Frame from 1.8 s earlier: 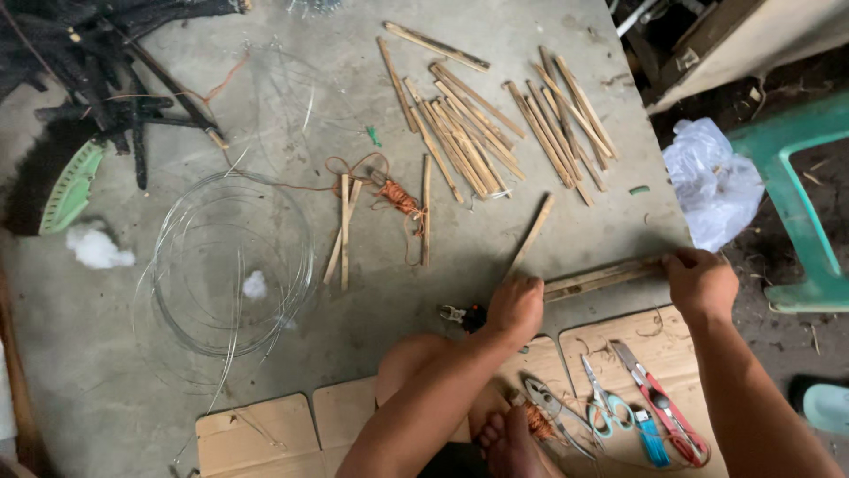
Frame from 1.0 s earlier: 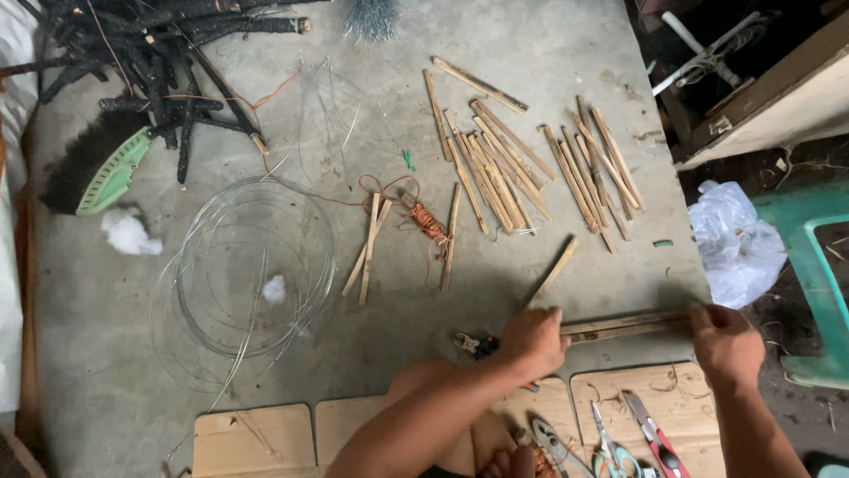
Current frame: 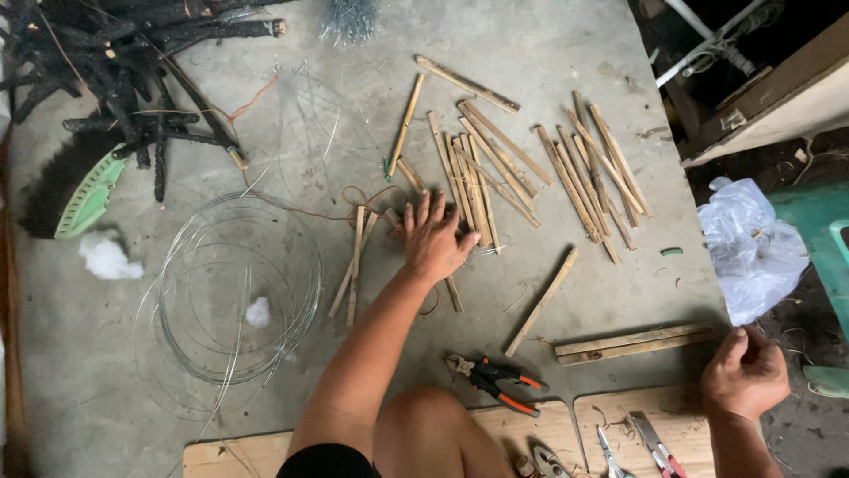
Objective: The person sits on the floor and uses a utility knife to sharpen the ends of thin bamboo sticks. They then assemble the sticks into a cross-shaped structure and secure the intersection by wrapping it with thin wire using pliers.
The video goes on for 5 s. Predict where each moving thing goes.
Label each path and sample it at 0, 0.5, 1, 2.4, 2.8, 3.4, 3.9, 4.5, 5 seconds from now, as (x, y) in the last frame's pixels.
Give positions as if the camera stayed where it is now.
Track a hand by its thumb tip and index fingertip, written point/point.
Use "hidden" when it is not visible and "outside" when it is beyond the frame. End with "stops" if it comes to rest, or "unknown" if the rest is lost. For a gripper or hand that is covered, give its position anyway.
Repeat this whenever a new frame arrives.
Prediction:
long flat bamboo stick: hidden (504, 150) (495, 142) (695, 386) (653, 361) stops
spool of orange twine: (399, 231) (411, 236) (427, 235) stops
left hand: (479, 233)/(454, 203) (467, 211)/(451, 204) (536, 192)/(538, 182) (599, 336)/(601, 345) (564, 379)/(566, 366) (554, 379)/(563, 360) (559, 379)/(569, 370) (557, 368)/(556, 349) (555, 369)/(558, 347)
right hand: (741, 340)/(739, 336) (737, 335)/(735, 336) (730, 330)/(731, 334) (781, 385)/(782, 386) (727, 358)/(736, 347) (747, 354)/(747, 332) (747, 359)/(738, 337) (749, 352)/(733, 327) (744, 347)/(731, 329)

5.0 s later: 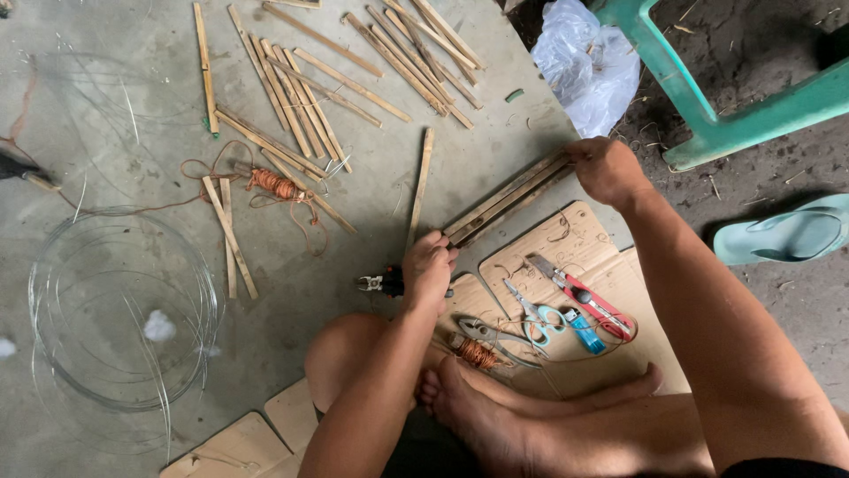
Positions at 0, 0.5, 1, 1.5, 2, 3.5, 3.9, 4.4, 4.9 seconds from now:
long flat bamboo stick: (512, 206) (525, 184) (616, 165) (607, 155) (613, 181) (608, 218) (605, 200) (658, 294) (605, 192)
red utility knife: (584, 297) (584, 297) (568, 227) (607, 266) (610, 264) hidden (568, 244) (669, 149) (568, 237)
left hand: (440, 251)/(440, 230) (492, 221)/(488, 207) (578, 219)/(588, 221) (573, 217)/(583, 216) (592, 215)/(610, 209) (580, 250)/(606, 235) (580, 247)/(590, 218) (614, 321)/(632, 299) (583, 239)/(584, 208)
right hand: (579, 159)/(568, 147) (607, 298)/(611, 279) (589, 252)/(595, 231) (686, 250)/(647, 253) (663, 214)/(635, 226) (686, 187)/(681, 204) (605, 269)/(620, 263) (701, 164)/(689, 182) (606, 263)/(621, 260)

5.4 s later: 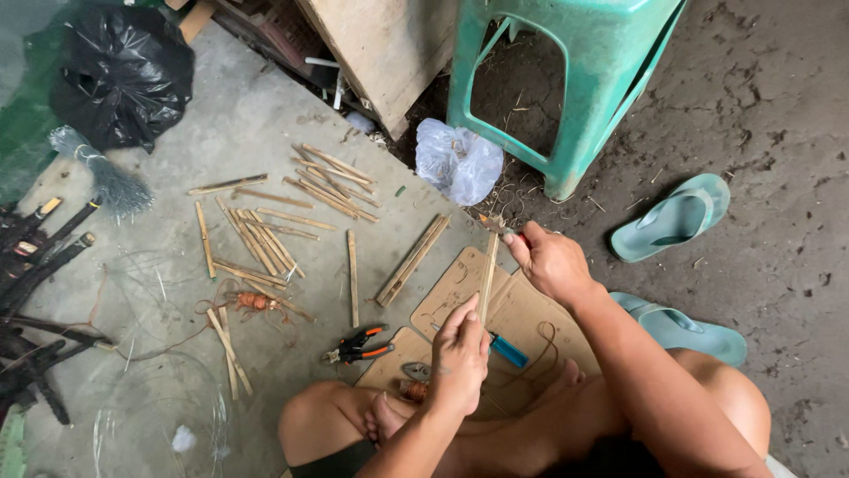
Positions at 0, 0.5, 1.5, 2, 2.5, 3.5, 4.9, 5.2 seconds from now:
long flat bamboo stick: (486, 295) (456, 258) (466, 252) (481, 274) (520, 305) (490, 284) (468, 241) (481, 261)
red utility knife: (517, 236) (508, 251) (489, 283) (501, 262) (537, 216) (513, 235) hidden (501, 248)
left hand: (475, 314)/(483, 295) (441, 284)/(455, 269) (462, 298)/(464, 273) (471, 315)/(480, 296) (486, 354)/(498, 332) (479, 331)/(483, 308) (463, 282)/(473, 272) (475, 307)/(484, 285)
right hand: (512, 238)/(529, 244) (491, 281)/(503, 282) (480, 283)/(497, 281) (496, 260)/(513, 263) (532, 216)/(544, 230) (513, 238)/(527, 247) (493, 266)/(508, 274) (504, 244)/(522, 252)

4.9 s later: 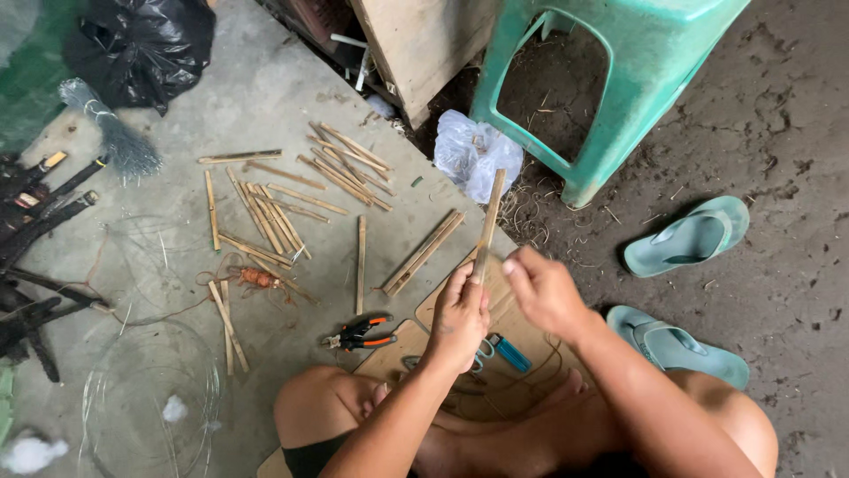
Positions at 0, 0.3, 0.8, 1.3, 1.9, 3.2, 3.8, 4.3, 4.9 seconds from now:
long flat bamboo stick: (486, 236) (497, 257) (489, 255) (495, 261) (479, 240) (475, 245) (480, 262) (499, 271) (474, 255)
red utility knife: hidden (517, 246) (518, 244) (519, 242) (499, 286) (494, 284) hidden hidden (487, 301)
left hand: (476, 277)/(487, 269) (487, 304)/(497, 282) (476, 298)/(487, 276) (480, 306)/(488, 282) (460, 289)/(473, 285) (467, 294)/(473, 289) (464, 301)/(474, 297) (479, 328)/(486, 316) (463, 300)/(473, 304)
right hand: (508, 264)/(522, 274) (522, 243)/(538, 253) (553, 224)/(561, 245) (520, 247)/(537, 256) (487, 289)/(504, 289) (481, 291)/(499, 289) (524, 245)/(536, 261) (537, 228)/(551, 247) (477, 307)/(496, 303)

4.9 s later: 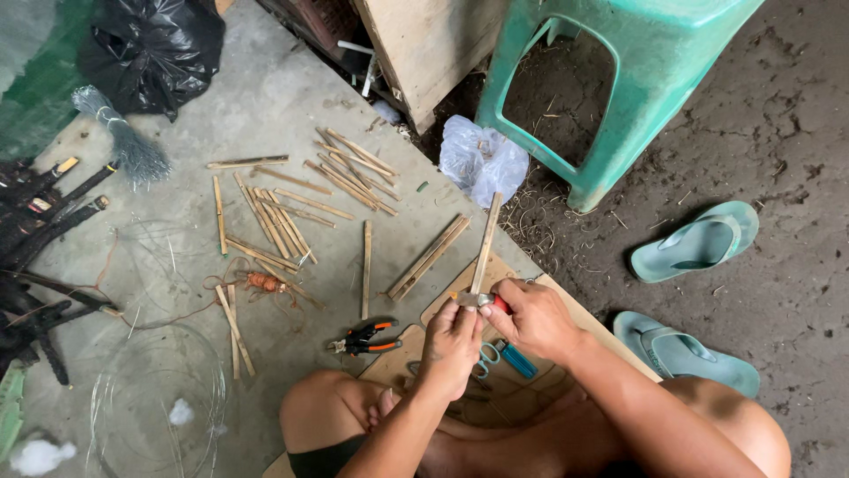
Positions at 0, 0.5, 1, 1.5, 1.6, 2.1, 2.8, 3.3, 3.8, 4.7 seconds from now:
long flat bamboo stick: (483, 256) (531, 300) (482, 260) (481, 264) (483, 256) (535, 286) (448, 237) (480, 300) (481, 255) (491, 284)
red utility knife: (496, 303) (567, 221) (504, 287) (517, 269) (506, 298) (584, 251) (522, 300) (564, 268) (499, 297) (556, 227)
left hand: (473, 301)/(482, 305) (506, 347)/(516, 350) (468, 305)/(472, 283) (465, 303)/(480, 280) (464, 303)/(475, 292) (481, 336)/(498, 319) (468, 277)/(475, 267) (433, 297)/(431, 280) (471, 301)/(478, 303) (487, 336)/(493, 327)
right hand: (486, 308)/(505, 304) (563, 221)/(578, 239) (496, 291)/(515, 290) (520, 271)/(530, 274) (500, 300)/(514, 297) (589, 218)/(561, 235) (494, 294)/(491, 291) (542, 285)/(534, 284) (487, 301)/(509, 298) (549, 229)/(565, 245)

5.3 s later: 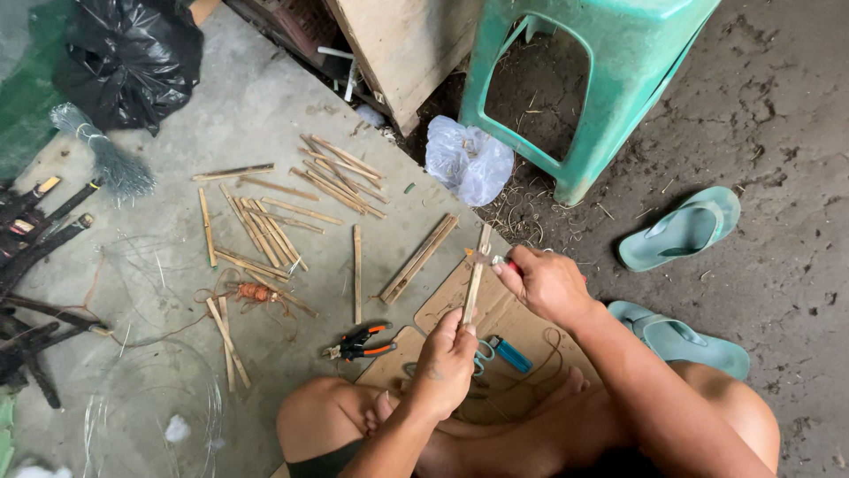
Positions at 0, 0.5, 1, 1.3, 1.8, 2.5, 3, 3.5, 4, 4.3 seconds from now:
long flat bamboo stick: (474, 283) (466, 279) (506, 313) (473, 279) (476, 296) (469, 300) (465, 281) (472, 288) (486, 298) (475, 223)
red utility knife: (508, 266) (500, 284) (547, 222) (501, 288) (519, 254) (509, 273) (512, 258) (514, 253) (545, 261) (549, 270)
left hand: (473, 327)/(480, 312) (464, 323)/(470, 311) (491, 359)/(489, 337) (468, 324)/(472, 311) (471, 337)/(472, 322) (464, 340)/(460, 315) (462, 326)/(464, 312) (469, 332)/(476, 328) (459, 335)/(467, 334) (332, 268)/(374, 251)
right hand: (495, 270)/(516, 270) (490, 289)/(510, 289) (541, 225)/(558, 236) (491, 293)/(512, 293) (508, 253)/(530, 257) (494, 278)/(512, 277) (508, 261)/(526, 268) (508, 252)/(527, 257) (517, 257)/(515, 260) (537, 250)/(531, 251)

